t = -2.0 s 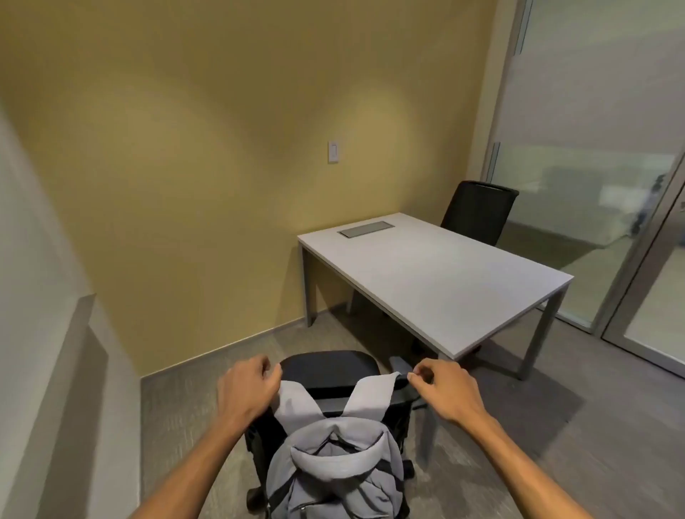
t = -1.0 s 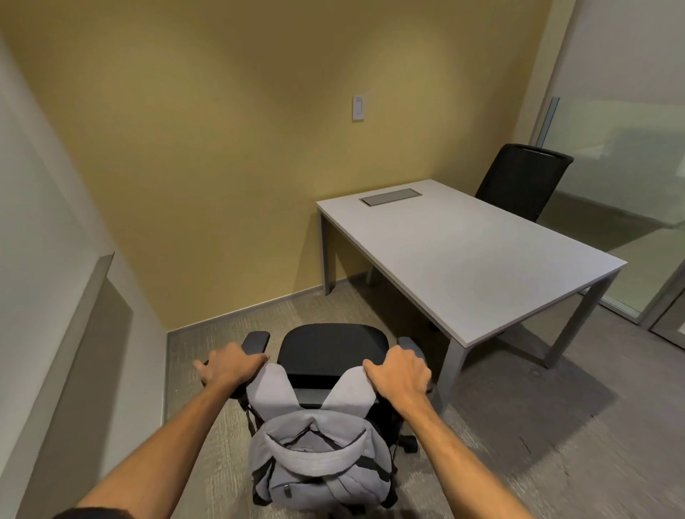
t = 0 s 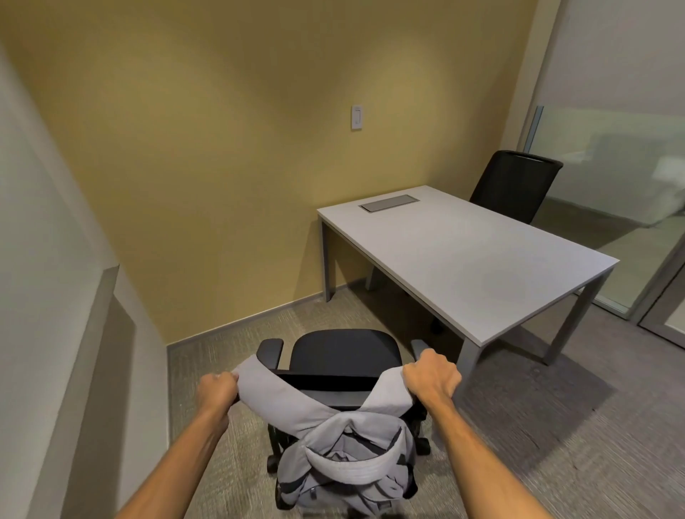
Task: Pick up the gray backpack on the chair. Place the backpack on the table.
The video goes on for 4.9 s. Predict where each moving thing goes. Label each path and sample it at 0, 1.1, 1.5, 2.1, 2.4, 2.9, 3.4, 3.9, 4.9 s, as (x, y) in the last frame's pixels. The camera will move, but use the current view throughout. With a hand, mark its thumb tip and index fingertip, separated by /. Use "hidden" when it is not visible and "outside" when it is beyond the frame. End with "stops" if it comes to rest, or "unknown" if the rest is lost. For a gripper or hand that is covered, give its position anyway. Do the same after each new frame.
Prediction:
gray backpack: (345, 449) (404, 490) (409, 487) (468, 427) (480, 398) (452, 351) (385, 301) (369, 262) (330, 202)
left hand: (233, 383)/(237, 388) (289, 435)/(294, 441) (299, 388)/(294, 401) (449, 481)/(373, 367) (405, 370)/(412, 382) (393, 199)/(387, 219) (329, 136)/(331, 126) (301, 246)/(299, 231) (283, 167)/(279, 163)
right hand: (413, 365)/(420, 368) (463, 370)/(461, 379) (463, 334)/(464, 341) (508, 153)/(524, 166) (544, 116)/(565, 129) (615, 136)/(596, 174) (461, 267)/(476, 216) (429, 177)/(433, 179) (364, 185)/(374, 185)

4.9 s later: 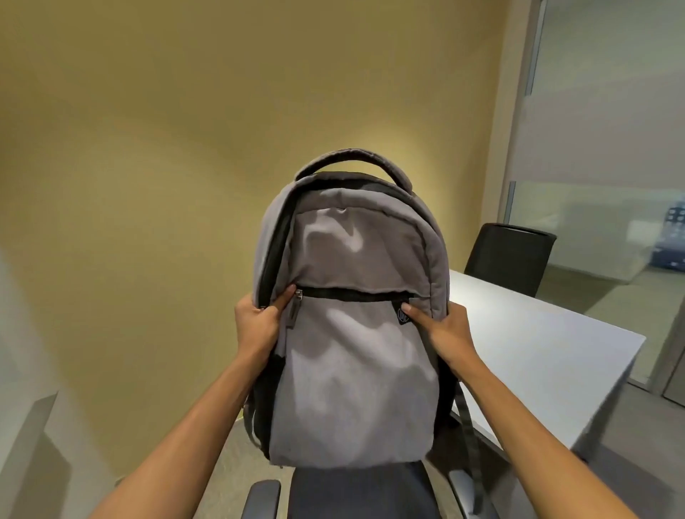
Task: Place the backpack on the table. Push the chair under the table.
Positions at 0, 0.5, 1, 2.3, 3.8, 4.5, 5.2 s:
gray backpack: (351, 321) (311, 303) (304, 281) (334, 262) (338, 262) (346, 270) (346, 270)
left hand: (292, 287)/(285, 281) (266, 285)/(261, 281) (262, 263)/(261, 260) (312, 252)/(312, 257) (324, 264)/(321, 272) (309, 260)/(307, 257) (312, 271)/(316, 260)
right hand: (400, 304)/(410, 300) (341, 288)/(357, 290) (329, 269)/(344, 271) (349, 247)/(359, 251) (352, 255)/(366, 250) (344, 252)/(350, 250) (345, 289)/(363, 266)

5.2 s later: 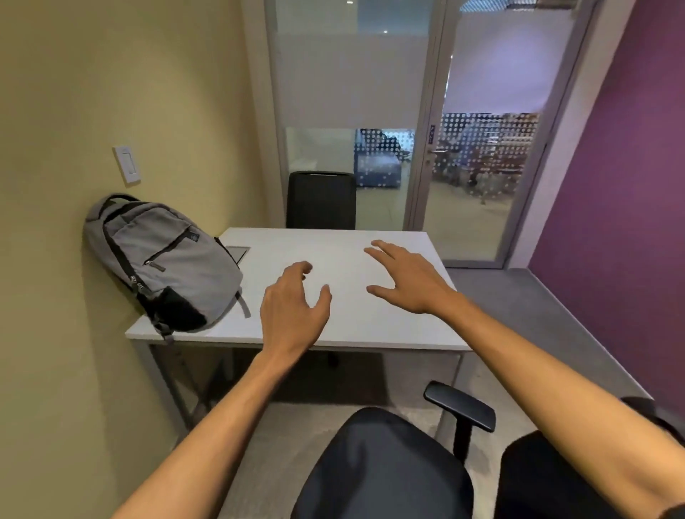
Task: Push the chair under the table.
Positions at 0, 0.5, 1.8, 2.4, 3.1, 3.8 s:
black office chair with armrests: (439, 471) (439, 471) outside (410, 475) (363, 430) (324, 376)
left hand: (333, 285)/(315, 266) (524, 382)/(503, 360) outside outside/(481, 464) (355, 446)/(340, 443) (296, 359)/(291, 357)
right hand: (372, 287)/(372, 248) (553, 356)/(550, 335) (646, 487)/(622, 453) (509, 484)/(515, 431) (403, 437)/(442, 424) (335, 360)/(369, 365)

